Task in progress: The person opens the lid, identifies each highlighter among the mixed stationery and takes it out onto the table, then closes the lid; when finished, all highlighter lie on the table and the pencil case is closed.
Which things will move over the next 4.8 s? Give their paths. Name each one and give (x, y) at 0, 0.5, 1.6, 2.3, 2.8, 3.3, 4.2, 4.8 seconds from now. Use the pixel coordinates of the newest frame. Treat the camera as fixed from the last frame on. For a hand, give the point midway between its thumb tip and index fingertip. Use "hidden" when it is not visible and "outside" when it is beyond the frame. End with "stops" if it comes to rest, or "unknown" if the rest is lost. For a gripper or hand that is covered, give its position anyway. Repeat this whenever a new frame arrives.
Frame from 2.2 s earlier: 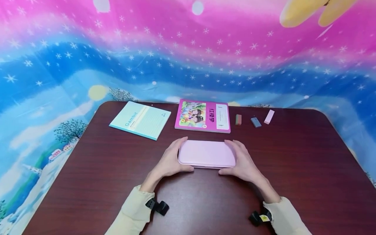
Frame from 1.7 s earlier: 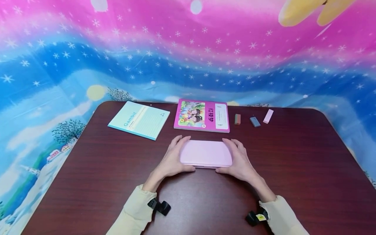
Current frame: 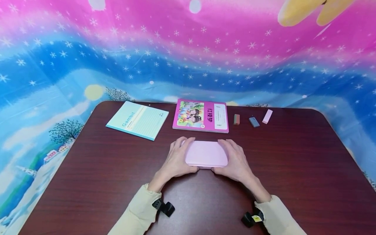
left hand: (193, 153) (194, 152) (192, 150) (193, 151) (186, 149) (180, 150) stops
right hand: (212, 155) (212, 155) (212, 154) (213, 154) (219, 155) (224, 156) (229, 148) (230, 140)

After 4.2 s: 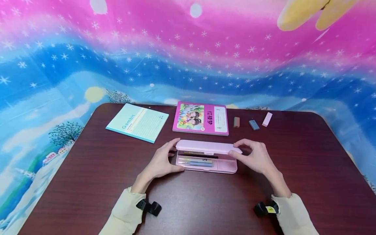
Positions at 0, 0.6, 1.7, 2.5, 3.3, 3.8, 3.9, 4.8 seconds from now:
pink pencil case: (207, 156) (206, 155) (207, 151) (207, 147) stops
right hand: (229, 150) (230, 142) (235, 138) (232, 141) (233, 142) (232, 137) (229, 138) (207, 146)

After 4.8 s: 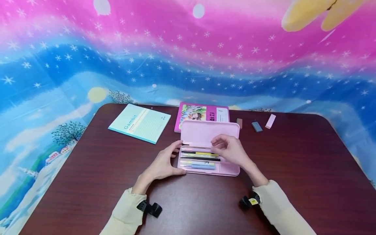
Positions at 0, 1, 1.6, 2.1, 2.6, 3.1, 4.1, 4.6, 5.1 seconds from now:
purple highlighter: hidden hidden (201, 150) (205, 148) (209, 144) (220, 145) (251, 147) (258, 151) (255, 153)
right hand: (208, 147) (207, 153) (210, 150) (213, 149) (220, 143) (231, 143) (265, 146) (270, 149) (265, 154)

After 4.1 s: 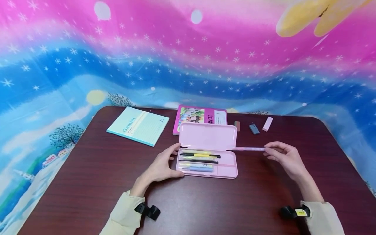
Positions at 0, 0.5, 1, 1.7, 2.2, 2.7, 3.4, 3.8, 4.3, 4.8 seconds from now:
purple highlighter: (248, 149) (255, 153) (253, 155) stops
right hand: (262, 148) (268, 151) (263, 156) (264, 156) (256, 149) (227, 152) (212, 152) (214, 155) stops

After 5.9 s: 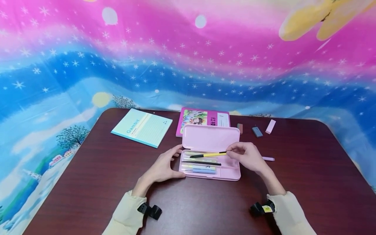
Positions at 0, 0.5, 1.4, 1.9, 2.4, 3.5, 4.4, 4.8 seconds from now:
yellow and black highlighter: (210, 155) (216, 151) (245, 155) (262, 159) (261, 162) (260, 163) stops
right hand: (224, 153) (231, 148) (262, 154) (279, 159) (278, 162) (274, 165) (267, 156) (242, 154)

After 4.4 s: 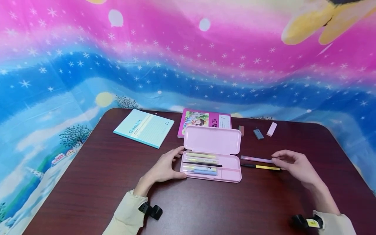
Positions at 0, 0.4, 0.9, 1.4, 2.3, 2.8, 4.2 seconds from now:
right hand: (268, 158) (244, 155) (220, 155) (213, 156) (210, 158) (208, 159) (210, 162)

